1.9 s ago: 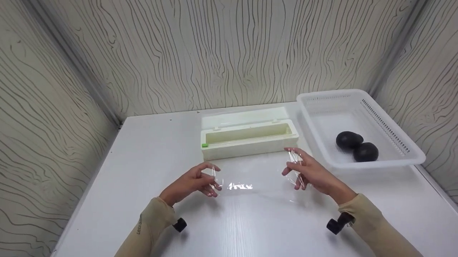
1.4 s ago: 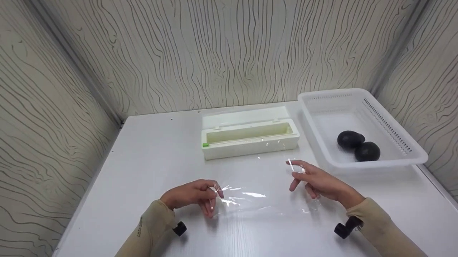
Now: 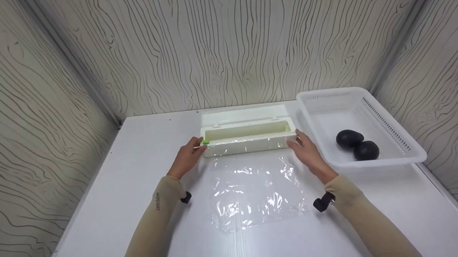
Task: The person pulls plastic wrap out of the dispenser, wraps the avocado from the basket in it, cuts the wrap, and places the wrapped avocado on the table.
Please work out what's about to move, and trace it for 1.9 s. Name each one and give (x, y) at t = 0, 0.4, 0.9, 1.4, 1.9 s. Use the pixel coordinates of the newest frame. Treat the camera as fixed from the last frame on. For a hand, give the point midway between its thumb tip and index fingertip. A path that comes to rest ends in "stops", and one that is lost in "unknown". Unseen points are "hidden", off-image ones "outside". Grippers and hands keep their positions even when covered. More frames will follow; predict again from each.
right hand: (299, 141) (298, 141) (299, 142) (299, 141) (291, 149)

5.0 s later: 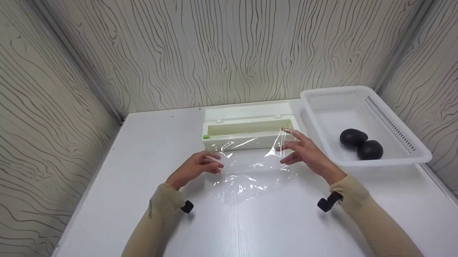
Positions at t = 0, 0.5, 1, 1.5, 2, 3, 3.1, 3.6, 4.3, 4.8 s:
clear plastic wrap sheet: (253, 165) (254, 163) (255, 164) (260, 184) (257, 188) stops
left hand: (225, 168) (226, 177) (229, 173) (232, 200) (224, 217) (231, 201) (230, 203) (227, 205) (225, 191) (220, 141)
right hand: (288, 142) (292, 146) (294, 155) (292, 167) (294, 188) (289, 188) (291, 191) (294, 199) (292, 193) (288, 145)

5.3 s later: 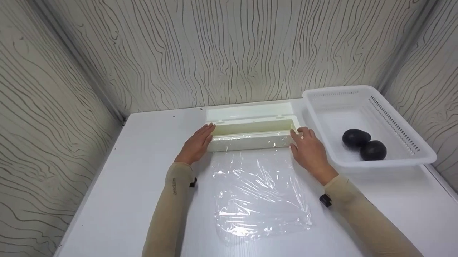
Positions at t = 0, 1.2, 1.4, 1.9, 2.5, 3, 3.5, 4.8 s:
left hand: (219, 136) (219, 137) (219, 137) (218, 135) (217, 126) stops
right hand: (297, 143) (300, 138) (302, 139) (291, 146) (326, 129) (353, 116) (355, 120) (356, 142)

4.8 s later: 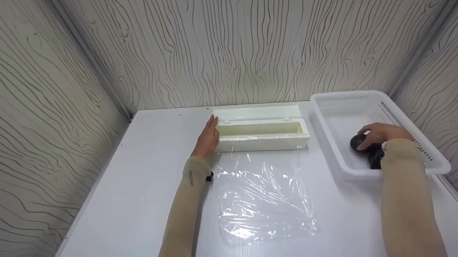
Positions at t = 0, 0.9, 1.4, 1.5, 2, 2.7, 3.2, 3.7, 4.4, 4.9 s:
dark avocado: (361, 143) (362, 141) (362, 134) (361, 131) (347, 118) (304, 138) (280, 159) (265, 179) (260, 187) (261, 186)
right hand: (364, 148) (363, 148) (363, 141) (361, 138) (345, 127) (302, 146) (280, 168) (267, 189) (263, 197) (262, 195)

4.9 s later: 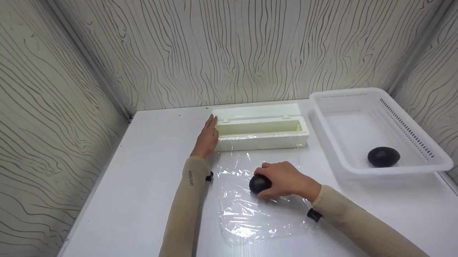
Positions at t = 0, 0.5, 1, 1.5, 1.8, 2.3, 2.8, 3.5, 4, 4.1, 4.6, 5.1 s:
clear plastic wrap sheet: (260, 200) (260, 200) (260, 200) (260, 200) (260, 200) (260, 200) (263, 197) (263, 196) (264, 193) (264, 192) (260, 176) (257, 170)
right hand: (262, 194) (263, 192) (265, 191) (275, 180) (293, 184) (314, 222) (318, 235) (317, 228) (317, 215) (316, 210) (307, 186) (303, 172)

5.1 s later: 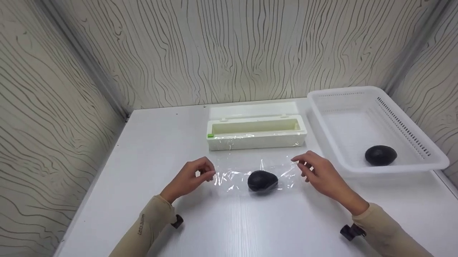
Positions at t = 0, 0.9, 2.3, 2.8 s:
right hand: (301, 171) (297, 172) (297, 179) (298, 181)

